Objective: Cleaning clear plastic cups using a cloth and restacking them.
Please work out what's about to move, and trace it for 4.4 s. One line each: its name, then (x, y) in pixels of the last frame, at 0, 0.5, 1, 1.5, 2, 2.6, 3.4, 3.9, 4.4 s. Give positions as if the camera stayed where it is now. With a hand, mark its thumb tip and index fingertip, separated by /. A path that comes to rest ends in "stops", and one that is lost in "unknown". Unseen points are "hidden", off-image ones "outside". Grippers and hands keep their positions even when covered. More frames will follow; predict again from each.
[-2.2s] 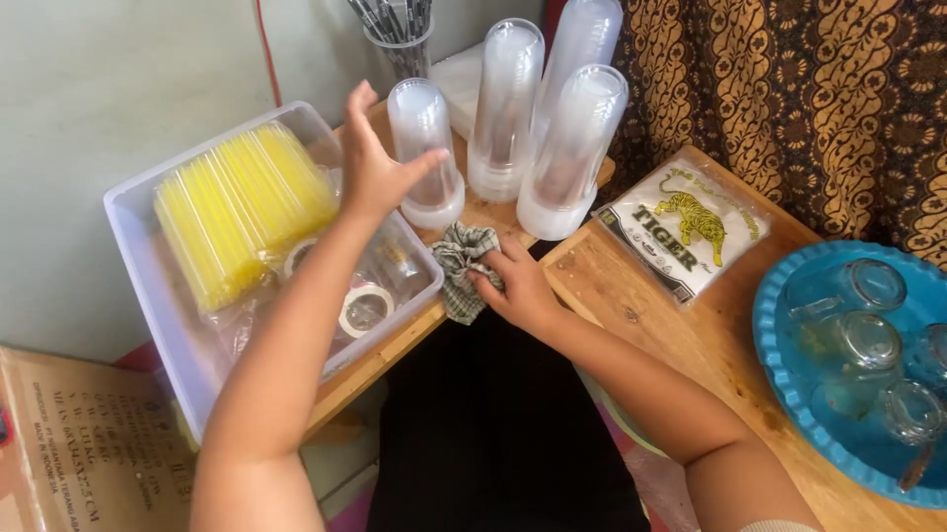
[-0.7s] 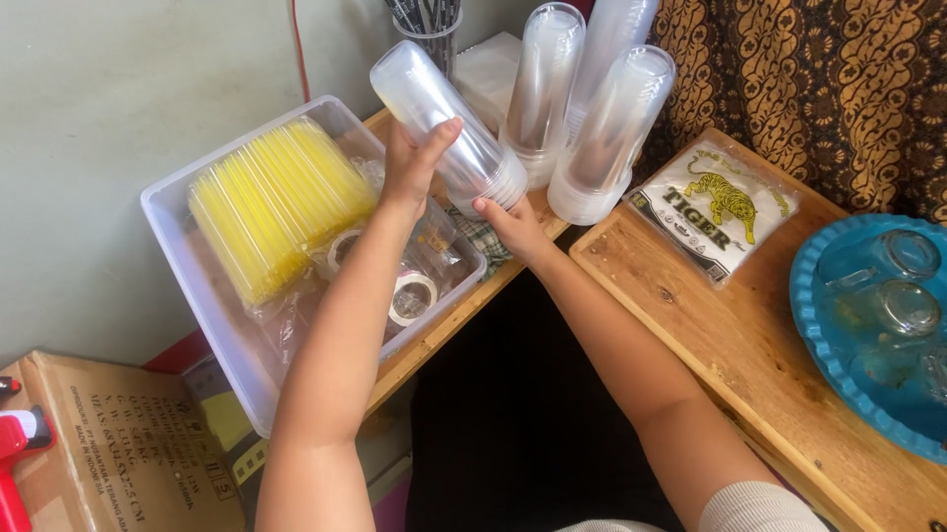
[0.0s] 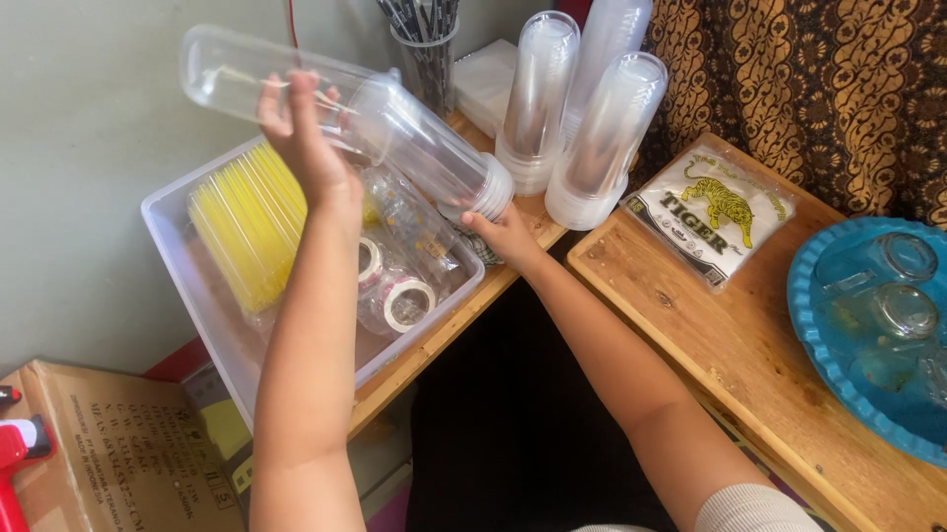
green checkered cloth: (481, 247) (481, 247) (481, 247) (509, 261) (512, 260) (579, 235) (532, 249) (530, 232) (535, 262)
short stack of clear plastic cups: (436, 155) (436, 147) (454, 144) (491, 119) stops
clear plastic cup: (289, 95) (346, 111) (388, 106) (457, 101) (440, 102) (504, 181) (518, 245) (544, 253) (554, 269)
left hand: (301, 76)/(274, 78) (299, 100)/(360, 69) (351, 91)/(383, 74) (457, 75)/(410, 66) (434, 68)/(424, 77) (513, 188)/(472, 143) (554, 273)/(500, 210) (577, 285)/(530, 218) (536, 261)/(566, 224)
right hand: (461, 214)/(453, 194) (476, 184)/(464, 191) (478, 208)/(495, 204) (482, 246)/(493, 192) (488, 246)/(494, 200) (589, 240)/(621, 202) (560, 277)/(551, 247) (532, 281)/(545, 237) (544, 387)/(550, 223)

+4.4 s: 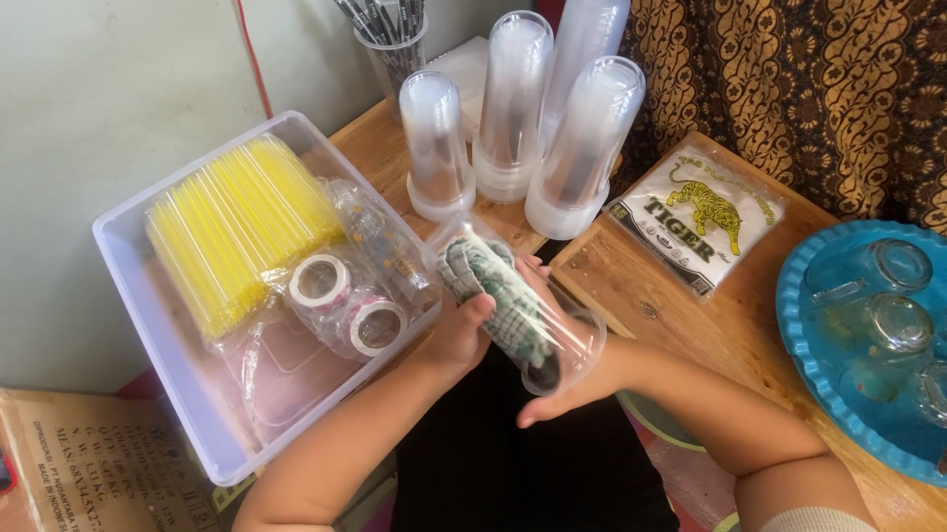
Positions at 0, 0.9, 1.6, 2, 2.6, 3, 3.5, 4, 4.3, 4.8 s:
green checkered cloth: (496, 296) (501, 312) (467, 282) (490, 298) (492, 288) (514, 286) (511, 284) (524, 294) (564, 279) (557, 312)
clear plastic cup: (515, 304) (531, 317) (524, 304) (531, 304) (532, 309) (537, 302) (538, 304) (538, 300) (546, 287) (456, 265)
left hand: (493, 298)/(529, 253) (492, 314)/(503, 235) (512, 297)/(489, 238) (498, 308)/(512, 232) (529, 310)/(518, 237) (561, 334)/(560, 303) (562, 329)/(543, 313) (578, 334)/(570, 297) (562, 347)/(543, 254) (528, 308)/(457, 227)
right hand: (507, 433)/(508, 257) (558, 404)/(564, 394) (514, 323)/(497, 277) (521, 333)/(512, 249) (500, 312)/(491, 265) (526, 320)/(509, 261) (529, 315)/(519, 261) (510, 315)/(506, 249) (531, 310)/(534, 234) (534, 348)/(509, 293)

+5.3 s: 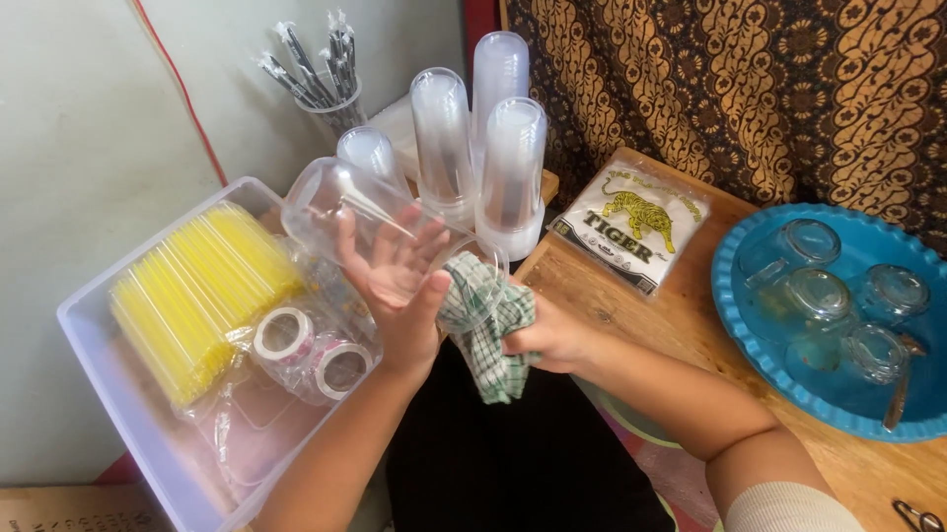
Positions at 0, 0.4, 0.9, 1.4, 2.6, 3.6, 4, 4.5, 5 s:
green checkered cloth: (487, 321) (537, 246) (531, 277) (501, 297) (485, 317) (473, 316) (457, 322) (448, 296) (431, 292)
short stack of clear plastic cups: (373, 170) (373, 170) (373, 170) (373, 170) (373, 170) (373, 170) (380, 186) (378, 203) (350, 202)
clear plastic cup: (392, 244) (383, 253) (495, 261) (500, 256) (498, 73) hidden hidden hidden hidden
left hand: (449, 273)/(342, 212) (442, 270)/(329, 228) (544, 326)/(463, 227) (517, 295)/(461, 236) (544, 109)/(455, 47) (471, 153)/(399, 110) (406, 180)/(350, 149) (365, 172)/(354, 156) (327, 164)/(328, 157)
right hand: (484, 350)/(463, 272) (538, 269)/(560, 207) (511, 319)/(525, 266) (494, 333)/(492, 307) (484, 297)/(462, 289) (482, 300)/(458, 292) (477, 317)/(441, 291) (466, 285)/(432, 256) (419, 249)/(408, 233)

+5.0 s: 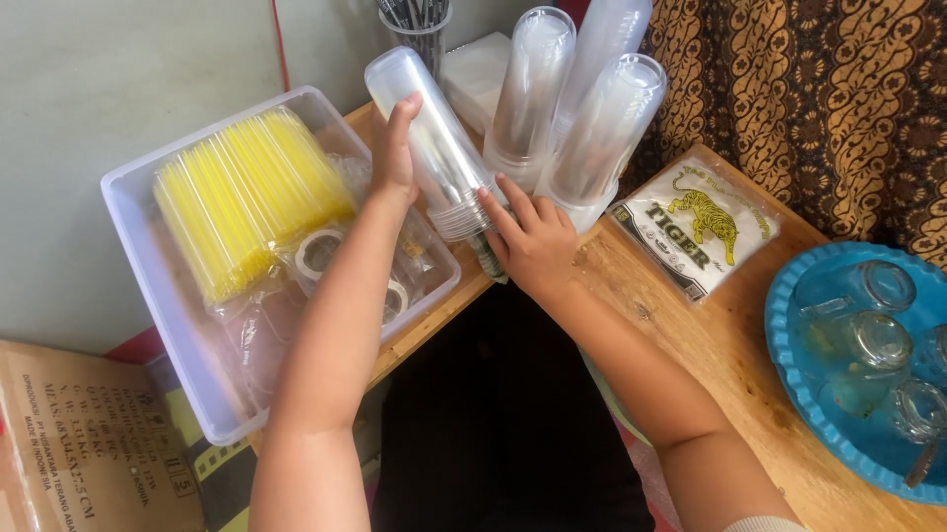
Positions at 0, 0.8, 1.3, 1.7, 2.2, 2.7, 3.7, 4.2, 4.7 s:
green checkered cloth: (490, 259) (487, 259) (489, 263) (500, 275) (521, 273) (521, 302) (519, 286) (560, 248) (573, 300)
short stack of clear plastic cups: (432, 145) (434, 151) (446, 154) (462, 160) (456, 186) (474, 198) (455, 141) stops
clear plastic cup: hidden hidden hidden hidden (416, 120) (296, 92) (456, 145) (477, 149) (516, 304)
left hand: (414, 98)/(413, 90) (433, 88)/(399, 104) (449, 92)/(417, 103) (460, 105)/(431, 77) (412, 65)/(368, 69) (217, 80)/(265, 78) (452, 105)/(458, 81) (508, 138)/(490, 76) (589, 322)/(581, 234)
right hand: (488, 212)/(481, 191) (512, 222)/(502, 200) (514, 225)/(503, 197) (506, 216)/(516, 212) (521, 214)/(517, 218) (518, 235)/(511, 208) (504, 261)/(525, 231) (599, 225)/(597, 205) (555, 330)/(569, 258)

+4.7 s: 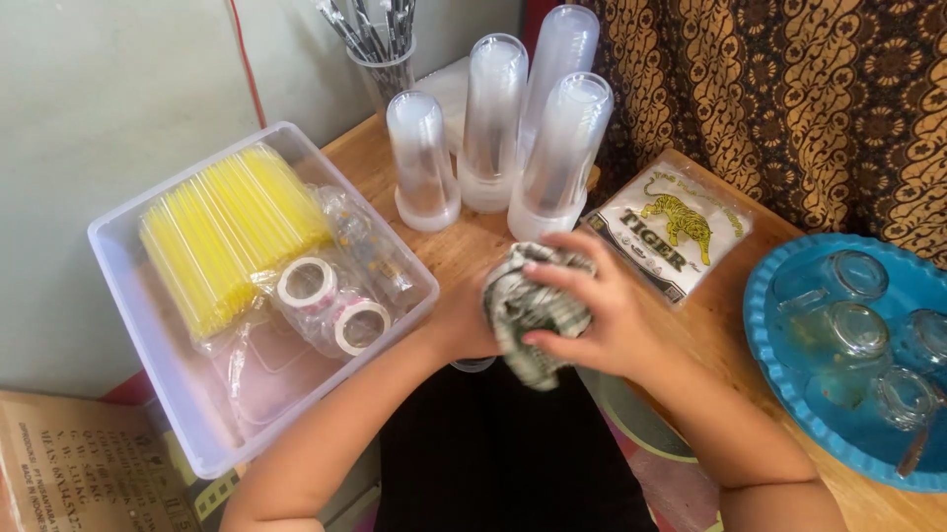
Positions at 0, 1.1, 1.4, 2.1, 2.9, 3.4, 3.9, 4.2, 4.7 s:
green checkered cloth: (533, 310) (534, 287) (511, 320) (497, 334) (526, 289) (505, 309) (519, 279) (538, 260) (525, 282)
clear plastic cup: (481, 318) (480, 300) (483, 316) (479, 316) (494, 314) (489, 301) (489, 297) (500, 297) (492, 299)
left hand: (553, 330)/(538, 245) (502, 311)/(446, 235) (464, 296)/(469, 223) (453, 261)/(504, 253) (470, 252)/(512, 250) (474, 268)/(487, 261) (464, 264)/(489, 236) (483, 273)/(488, 253) (487, 274)/(505, 247)
right hand: (518, 340)/(525, 270) (527, 298)/(527, 256) (515, 345)/(501, 328) (508, 362)/(495, 353) (535, 296)/(524, 276) (510, 320)/(496, 309) (499, 315)/(508, 291) (528, 276)/(552, 225) (524, 300)/(520, 269)

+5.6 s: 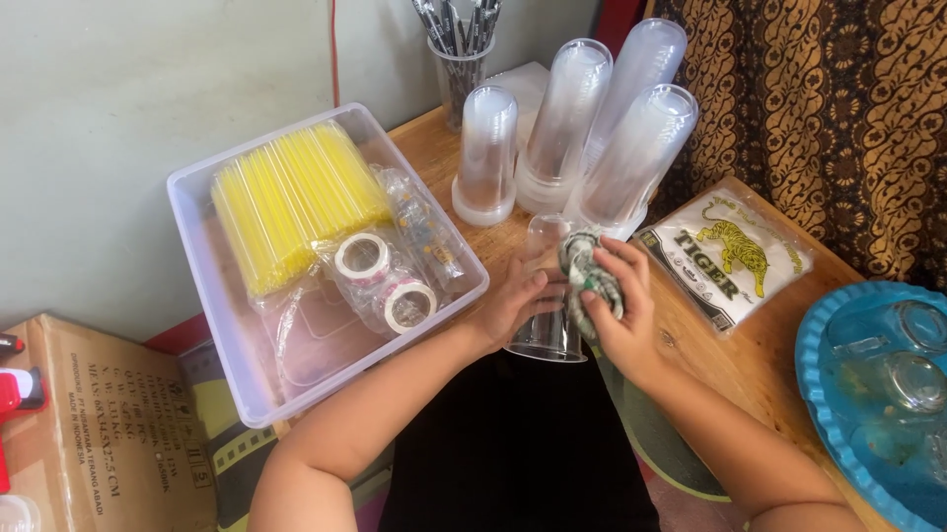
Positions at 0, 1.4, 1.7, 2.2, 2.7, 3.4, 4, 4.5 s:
green checkered cloth: (590, 278) (585, 288) (605, 268) (608, 265) (605, 273) (609, 298) (609, 291) (562, 308)
clear plastic cup: (549, 288) (551, 283) (556, 285) (560, 285) (556, 296) (541, 354) (536, 355) (544, 308)
left hand: (548, 271)/(543, 251) (548, 270)/(553, 246) (542, 271)/(540, 249) (549, 275)/(546, 248) (547, 271)/(565, 262) (566, 362)/(577, 297) (550, 328)/(590, 323) (540, 282)/(547, 242)
right hand: (587, 290)/(595, 253) (578, 303)/(587, 267) (596, 282)/(609, 241) (601, 275)/(613, 234) (597, 283)/(607, 241) (597, 306)/(595, 270) (603, 289)/(604, 258) (556, 334)/(565, 302)

